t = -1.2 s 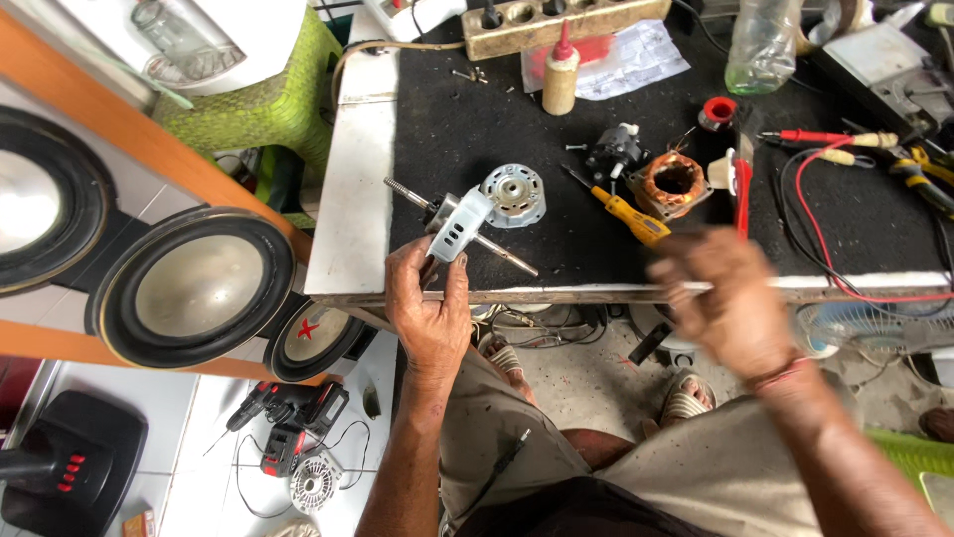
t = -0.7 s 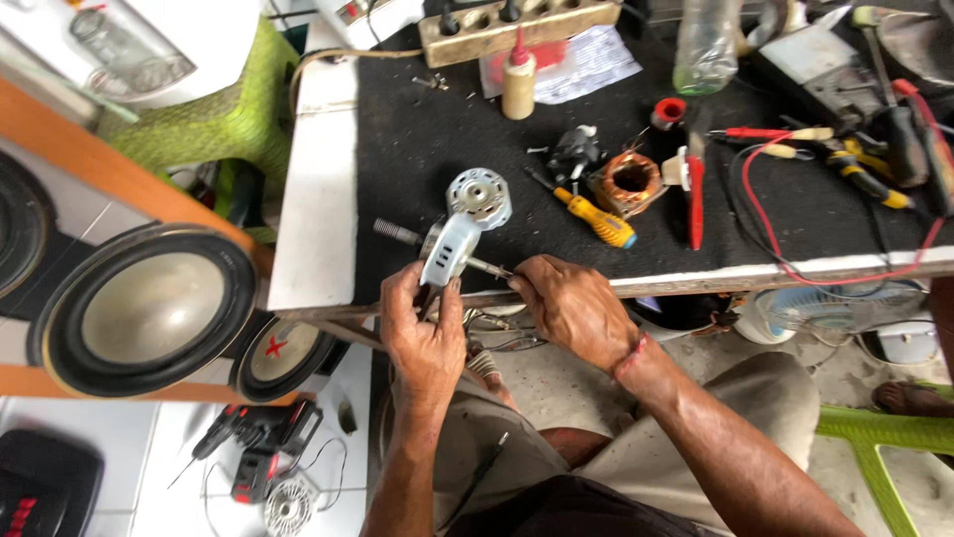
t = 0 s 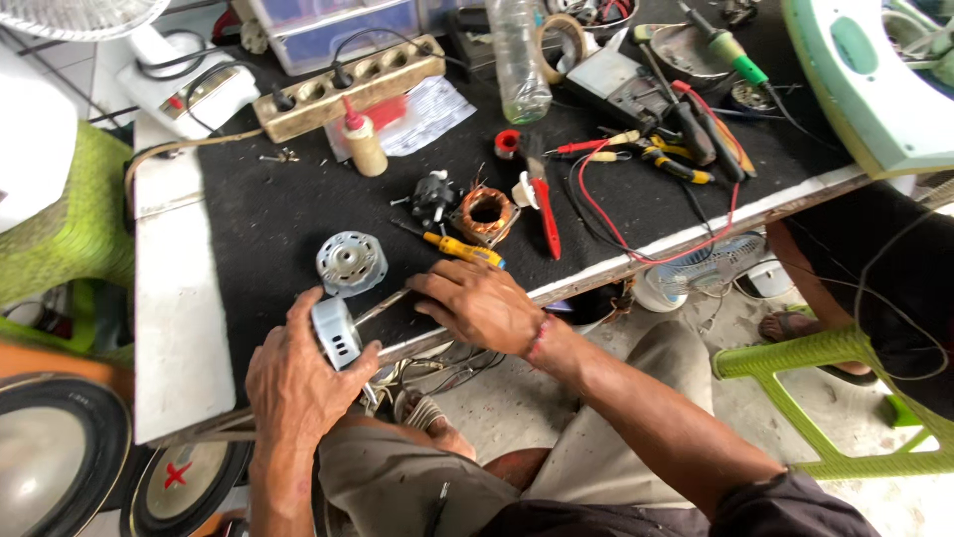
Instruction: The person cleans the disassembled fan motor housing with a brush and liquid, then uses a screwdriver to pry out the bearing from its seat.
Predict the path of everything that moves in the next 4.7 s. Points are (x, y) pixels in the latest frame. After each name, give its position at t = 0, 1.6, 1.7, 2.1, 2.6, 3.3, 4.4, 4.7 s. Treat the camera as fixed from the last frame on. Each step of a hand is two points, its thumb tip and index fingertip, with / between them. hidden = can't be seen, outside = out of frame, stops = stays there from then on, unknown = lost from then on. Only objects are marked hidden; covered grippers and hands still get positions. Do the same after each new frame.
silver motor housing with side rod: (337, 331) (314, 399) (316, 403) (327, 417) (333, 414) (330, 415) (373, 449) (388, 451)
motor rotor with steel shaft: (362, 315) (343, 373) (342, 372) (346, 381) (352, 374) (349, 382) (362, 402) (378, 399)
yellow and black long-nose pliers: (668, 155) hidden hidden (439, 393) (362, 388) (366, 383) (422, 404) (432, 402)
left hand: (373, 351)/(314, 293) (355, 396)/(284, 386) (362, 408)/(284, 384) (360, 425)/(301, 399) (361, 415)/(307, 403) (361, 416)/(309, 402) (328, 438)/(403, 445) (342, 436)/(421, 445)

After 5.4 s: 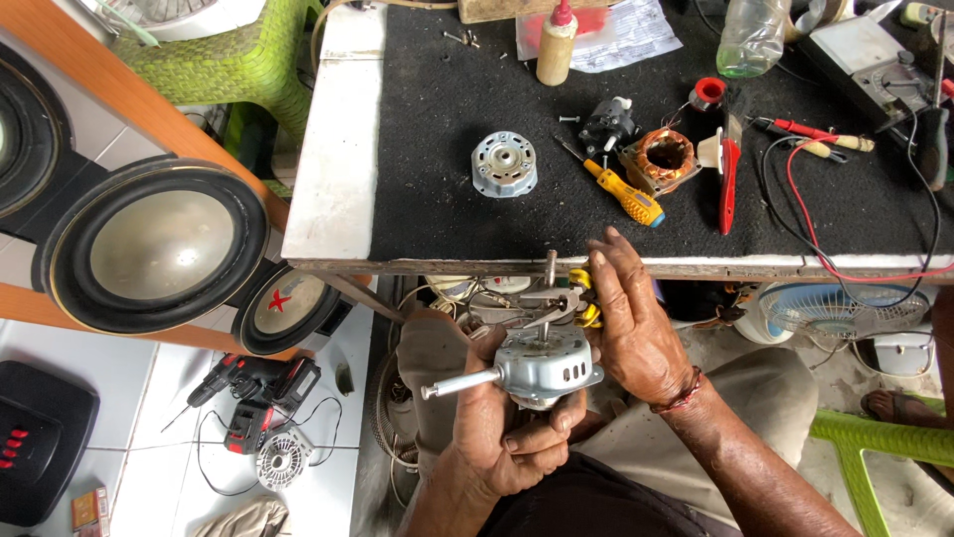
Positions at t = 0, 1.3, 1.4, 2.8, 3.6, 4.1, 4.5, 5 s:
silver motor housing with side rod: (546, 362) (448, 318) (443, 320) (506, 333) (552, 354) (588, 355) (611, 352) (596, 367)
motor rotor with steel shaft: (547, 306) (429, 269) (424, 273) (531, 292) (525, 366) (560, 375) (572, 380) (552, 387)
yellow and black long-nose pliers: (574, 303) (521, 90) (523, 96) (758, 172) (793, 181) stops
left hand: (499, 329)/(596, 359) (402, 310)/(476, 323) (396, 312)/(467, 334) (539, 392)/(473, 273) (572, 417)/(530, 283) (589, 409)/(546, 297) (589, 412)/(576, 342) (565, 415)/(555, 358)
right hand: (583, 315)/(594, 257) (559, 115)/(549, 87) (558, 112)/(549, 90) (746, 206)/(770, 157) (740, 273)/(710, 282) (594, 411)/(568, 314) (620, 412)/(591, 314) (606, 427)/(588, 318)

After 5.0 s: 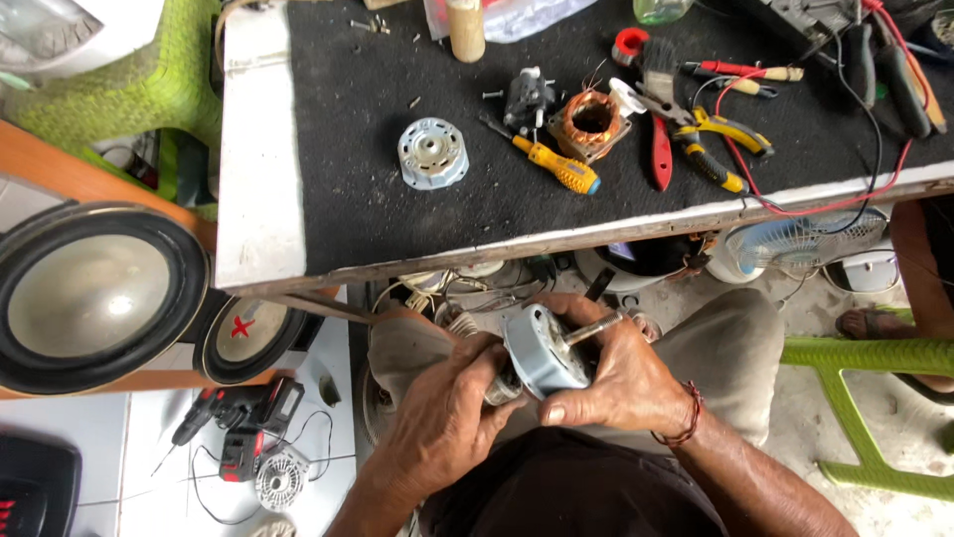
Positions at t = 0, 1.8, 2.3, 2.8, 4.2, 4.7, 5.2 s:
silver motor housing with side rod: (543, 351) hidden hidden hidden (450, 254) (468, 255) (435, 230)
motor rotor with steel shaft: (504, 377) hidden hidden hidden (494, 229) (445, 259) (410, 241)
right hand: (550, 413)/(531, 301) (539, 294)/(536, 292) (529, 300)/(530, 299) (547, 337)/(536, 227) (562, 232)/(543, 192) (509, 261)/(496, 247) (541, 159)/(537, 172)

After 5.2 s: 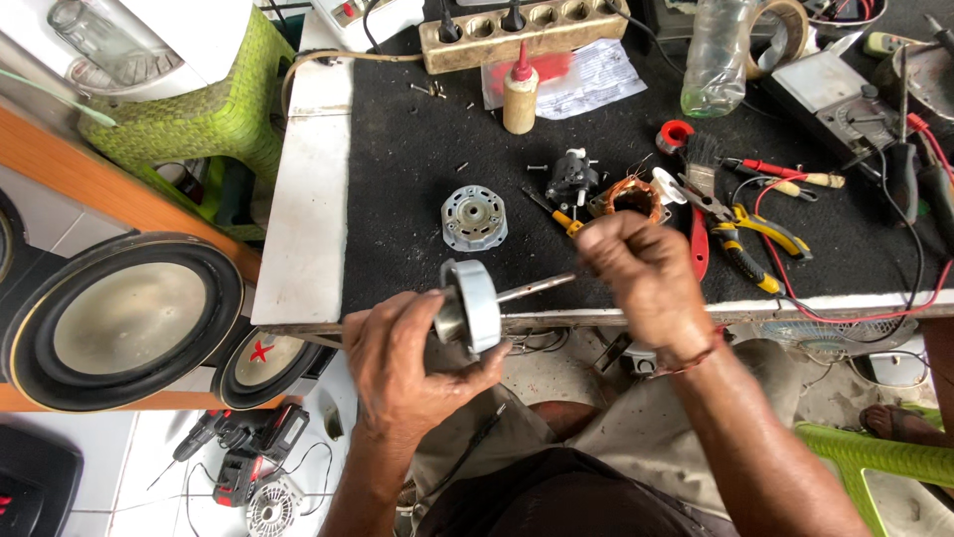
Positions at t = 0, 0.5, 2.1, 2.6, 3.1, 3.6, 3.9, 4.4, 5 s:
silver motor housing with side rod: (474, 306) (496, 349) (469, 357) (508, 354) (520, 368) (525, 348) (530, 345) stops
motor rotor with steel shaft: (449, 313) (522, 342) (470, 314) (495, 382) (496, 386) (490, 361) (494, 358) stops
clear plastic bottle with blue cap: (720, 52) (720, 52) (771, 31) (674, 255) (699, 283) (725, 287) (724, 273) (719, 274) (677, 288)
left hand: (508, 341)/(437, 297) (485, 352)/(456, 316) (508, 394)/(489, 357) (528, 385)/(532, 352) (533, 376)/(532, 370) (538, 359)/(496, 350) (535, 356)/(498, 350) stops
right hand: (582, 242)/(576, 252) (535, 432)/(549, 301) (735, 104)/(776, 18) (740, 277)/(710, 190) (785, 293)/(726, 228) (790, 306)/(747, 234) (823, 294)/(759, 214) (820, 309)/(759, 215) (777, 288)/(712, 229)

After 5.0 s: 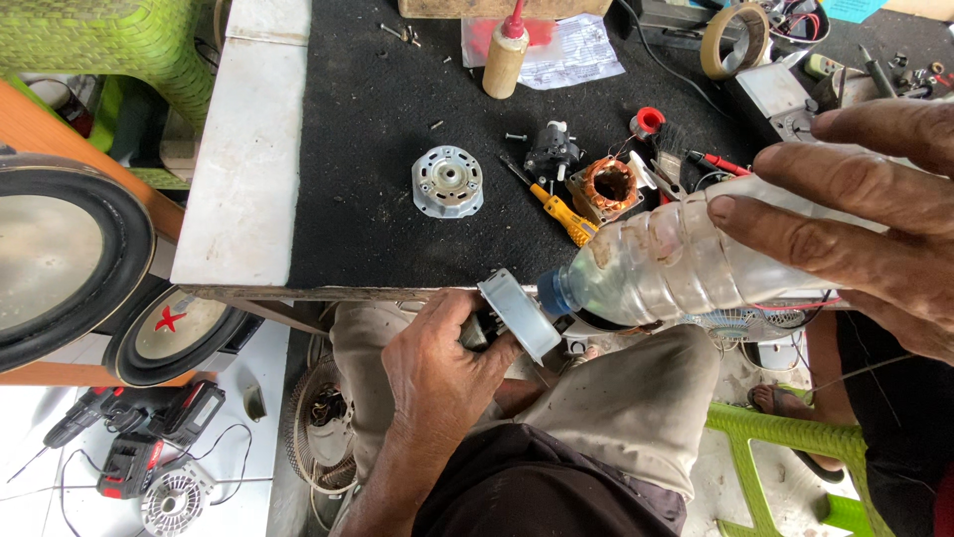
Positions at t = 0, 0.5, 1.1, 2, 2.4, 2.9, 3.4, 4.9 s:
silver motor housing with side rod: (520, 315) (524, 318) (523, 318) (511, 337) (503, 354) (510, 342) (556, 324) (523, 234)
motor rotor with steel shaft: (480, 330) (484, 332) (484, 332) (473, 347) (462, 364) (467, 350) (519, 331) (347, 135)
clear plastic bottle with blue cap: (701, 257) (726, 246) (722, 248) (794, 136) (696, 23) (677, 38) (744, 12) (744, 12)
left hand: (518, 329)/(485, 320) (523, 332)/(490, 321) (526, 332)/(492, 318) (519, 348)/(514, 333) (514, 358)/(503, 336) (517, 355)/(496, 323) (558, 335)/(553, 308) (374, 154)/(343, 110)
right hand: (782, 264)/(732, 202) (828, 262)/(774, 188) (809, 277)/(763, 194) (755, 235)/(782, 139) (653, 71)/(718, 16) (685, 58)/(707, 41) (595, 398)/(553, 250) (494, 291)/(539, 186)

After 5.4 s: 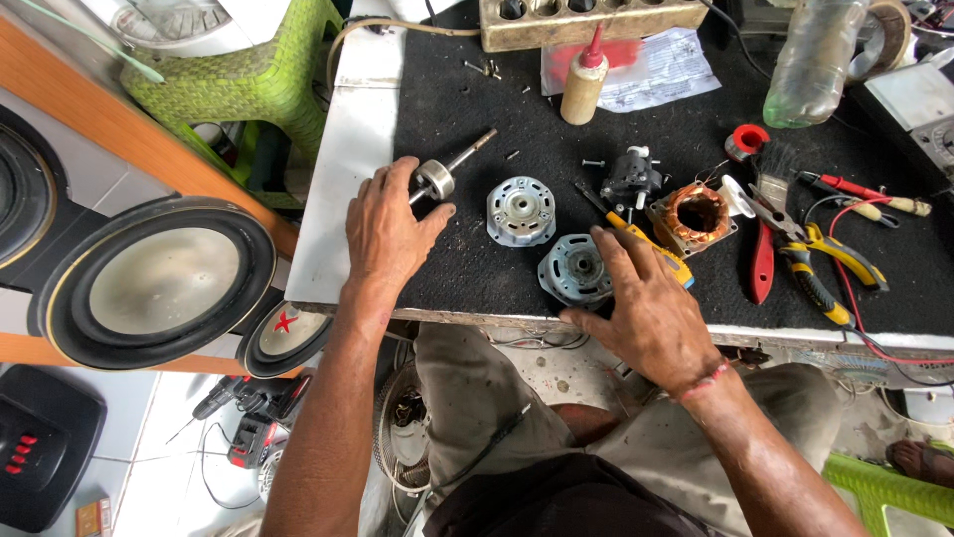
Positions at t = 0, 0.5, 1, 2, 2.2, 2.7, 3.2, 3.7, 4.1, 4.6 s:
motor rotor with steel shaft: (432, 179) (475, 115) (475, 103) stops
round silver motor end cover: (520, 210) (520, 210) (520, 210) (488, 251) stops
yellow-handled screwdriver: (650, 249) (650, 249) (650, 249) (644, 245) (683, 251) (641, 348) (593, 411) (632, 418) (623, 437) (612, 456)
left hand: (449, 210)/(414, 162) (478, 144)/(473, 98) (488, 191)/(473, 138) (517, 275)/(464, 223) (512, 284)/(502, 253) (582, 292)/(596, 279) (401, 275)/(424, 284) (558, 403)/(576, 383) (590, 449)/(580, 392) (617, 464)/(613, 403)
right hand: (564, 322)/(596, 228) (580, 323)/(600, 253) (594, 306)/(604, 261) (659, 280)/(672, 249) (702, 288)/(714, 264) (649, 389)/(661, 356) (594, 449)/(594, 413) (654, 447)/(643, 398) (646, 458)/(627, 418) (603, 465)/(596, 427)

